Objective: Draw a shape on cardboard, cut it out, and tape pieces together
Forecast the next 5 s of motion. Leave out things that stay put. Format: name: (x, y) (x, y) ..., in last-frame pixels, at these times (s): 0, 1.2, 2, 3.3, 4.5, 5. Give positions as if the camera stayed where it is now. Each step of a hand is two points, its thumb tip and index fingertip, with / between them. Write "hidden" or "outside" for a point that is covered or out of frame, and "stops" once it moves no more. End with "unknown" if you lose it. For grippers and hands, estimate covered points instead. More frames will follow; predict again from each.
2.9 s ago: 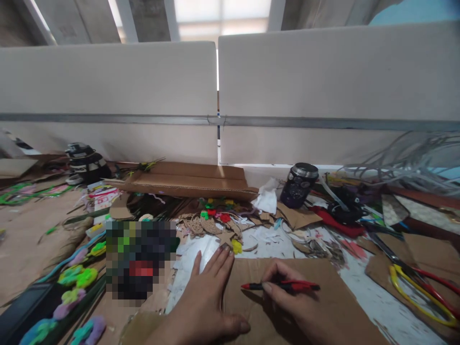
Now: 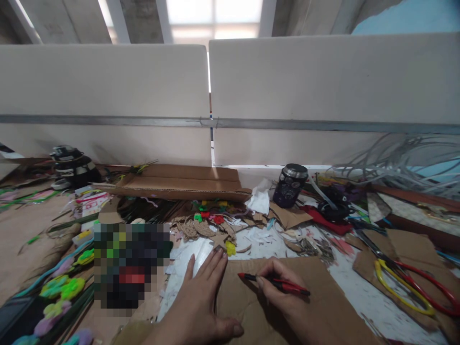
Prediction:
red and black pen: (274, 284) (283, 281) (294, 279) (308, 275) (300, 274) (307, 274)
left hand: (233, 336)/(227, 256) (228, 331)/(227, 255) (226, 328)/(226, 255) (225, 324)/(224, 255) stops
right hand: (257, 276)/(262, 289) (266, 272)/(270, 284) (277, 269)/(281, 280) (290, 265)/(292, 273) (287, 268)/(288, 275) (294, 267)/(295, 275)

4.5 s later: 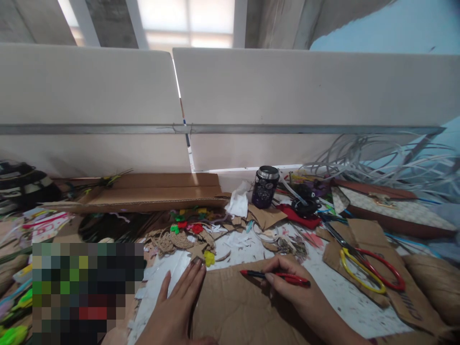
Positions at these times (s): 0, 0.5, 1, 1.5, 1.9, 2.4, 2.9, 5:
red and black pen: (276, 277) (281, 277) (289, 276) (292, 275) (294, 274) (302, 273) (310, 274) (358, 300)
left hand: outside/(205, 268) (204, 344)/(205, 268) (205, 344)/(207, 269) (203, 341)/(206, 268) (204, 338)/(204, 269) stops
right hand: (264, 273)/(265, 280) (269, 272)/(272, 279) (275, 270)/(278, 277) (279, 269)/(283, 277) (282, 268)/(285, 275) (289, 267)/(291, 273) (297, 267)/(300, 274) (338, 287)/(339, 291)

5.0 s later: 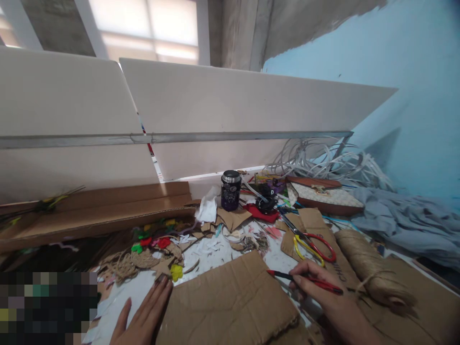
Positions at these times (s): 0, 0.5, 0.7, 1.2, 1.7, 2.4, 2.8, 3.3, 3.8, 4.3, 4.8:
red and black pen: (305, 281) (299, 277) (263, 285) (228, 296) (221, 303) (210, 320) (206, 331) (212, 342) outside outside (215, 342)
right hand: (290, 274)/(292, 278) (287, 270)/(287, 273) (248, 279)/(251, 285) (215, 293)/(218, 303) (206, 302)/(210, 311) (193, 317)/(201, 329) (187, 330)/(199, 342) (187, 344)/outside outside outside outside

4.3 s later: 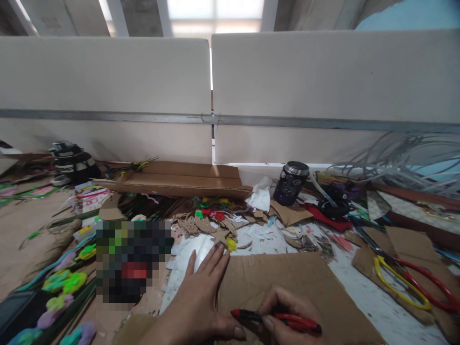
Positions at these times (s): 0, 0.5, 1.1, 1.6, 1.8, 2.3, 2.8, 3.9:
red and black pen: (276, 321) (277, 312) (278, 303) (283, 298) (285, 296) (289, 295) (295, 292) (316, 292)
left hand: outside/(231, 253) outside/(232, 252) outside/(229, 253) (235, 343)/(228, 253) (234, 340)/(228, 253) (231, 336)/(228, 253) (230, 332)/(229, 252) (226, 320)/(226, 251)
right hand: (250, 313)/(265, 327) (257, 305)/(264, 319) (260, 295)/(263, 306) (267, 290)/(271, 302) (269, 288)/(271, 300) (271, 286)/(275, 298) (280, 283)/(282, 296) (302, 285)/(302, 293)

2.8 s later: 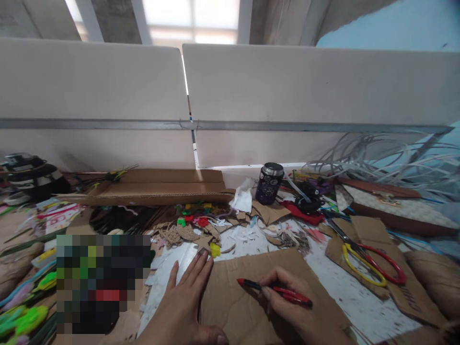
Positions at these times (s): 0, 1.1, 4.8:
red and black pen: (275, 291) (294, 289) (359, 278)
left hand: (215, 344)/(213, 259) (211, 332)/(210, 259) (208, 327)/(210, 259)
right hand: (260, 285)/(264, 297) (281, 284)/(282, 291) (342, 270)/(329, 266)

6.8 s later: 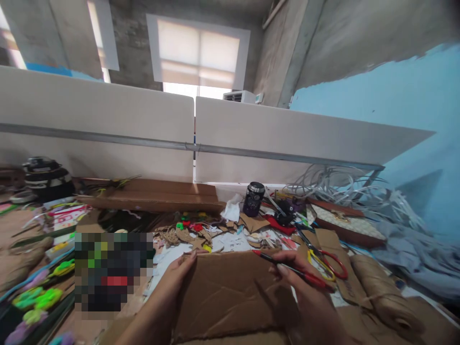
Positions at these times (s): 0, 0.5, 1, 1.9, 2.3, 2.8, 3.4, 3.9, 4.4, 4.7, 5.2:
red and black pen: (294, 270) (248, 286) (249, 284) (254, 280) (265, 277) (263, 277) (250, 310) (236, 323) (235, 322) (281, 289) (303, 266)
brown cardboard sheet: (231, 293) (239, 294) (239, 293) (237, 293) (237, 289) (236, 289) (241, 295) (242, 293) (243, 292) (234, 290) (232, 288)
right hand: (277, 265)/(276, 261) (233, 282)/(228, 287) (236, 280)/(231, 285) (241, 276)/(235, 280) (251, 271)/(245, 273) (249, 270)/(243, 273) (232, 307)/(227, 309) (214, 325)/(214, 328) (212, 324)/(213, 328) (265, 287)/(260, 282) (291, 260)/(290, 263)

